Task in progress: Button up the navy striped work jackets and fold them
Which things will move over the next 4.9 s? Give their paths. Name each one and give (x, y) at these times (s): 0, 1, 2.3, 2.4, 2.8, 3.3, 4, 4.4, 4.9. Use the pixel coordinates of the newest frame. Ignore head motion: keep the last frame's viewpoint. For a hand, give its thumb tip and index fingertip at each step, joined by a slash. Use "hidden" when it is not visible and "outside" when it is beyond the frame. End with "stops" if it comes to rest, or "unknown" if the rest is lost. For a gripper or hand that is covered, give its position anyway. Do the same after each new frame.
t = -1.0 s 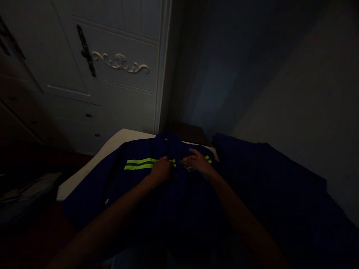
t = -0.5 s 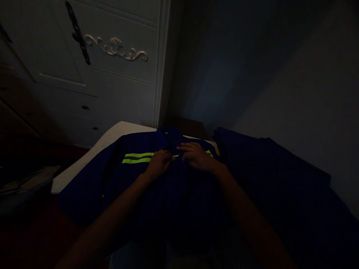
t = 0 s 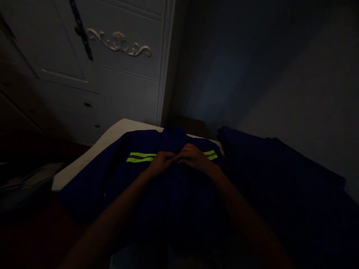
left hand: (177, 158)/(177, 163) (179, 160)/(175, 166) (178, 157)/(179, 155) (179, 159)/(180, 156) (178, 156)/(178, 158) (176, 155)/(173, 160) stops

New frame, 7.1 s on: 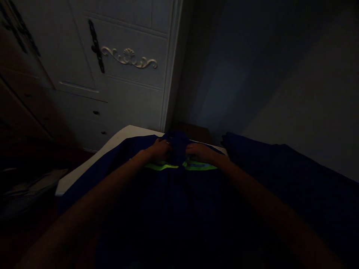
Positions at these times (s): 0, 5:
navy work jacket with neon stripes: (174, 198) (169, 189)
right hand: (190, 157)/(184, 158) (243, 138)/(242, 126)

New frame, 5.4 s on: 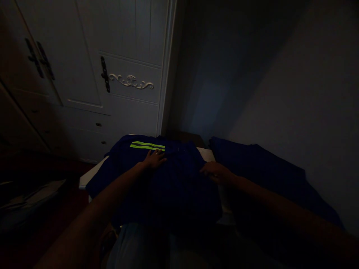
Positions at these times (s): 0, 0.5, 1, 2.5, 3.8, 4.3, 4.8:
navy work jacket with neon stripes: (165, 183) (165, 184) (166, 184) (165, 187) (157, 182) (157, 180) (165, 186)
left hand: (166, 158)/(165, 155) (175, 149)/(169, 149) (162, 156)/(155, 152) (124, 214)/(118, 218) unknown
right hand: (207, 175)/(203, 175) (186, 155)/(185, 151) (176, 155)/(176, 154) (193, 147)/(193, 144) (172, 184)/(167, 177) (172, 184)/(167, 176) (196, 170)/(184, 176)

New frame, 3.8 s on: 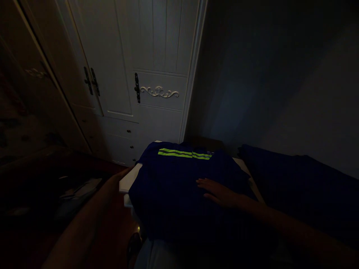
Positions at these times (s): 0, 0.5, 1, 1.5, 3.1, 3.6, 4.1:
navy work jacket with neon stripes: (185, 191) (185, 189) (196, 198) (196, 197) (189, 189) (192, 191) (191, 191)
right hand: (205, 197)/(197, 188) (205, 196)/(197, 187) (235, 184)/(219, 189) (225, 235)/(217, 210) (208, 161)/(210, 155) (215, 187)/(212, 172) (239, 262)/(228, 254)

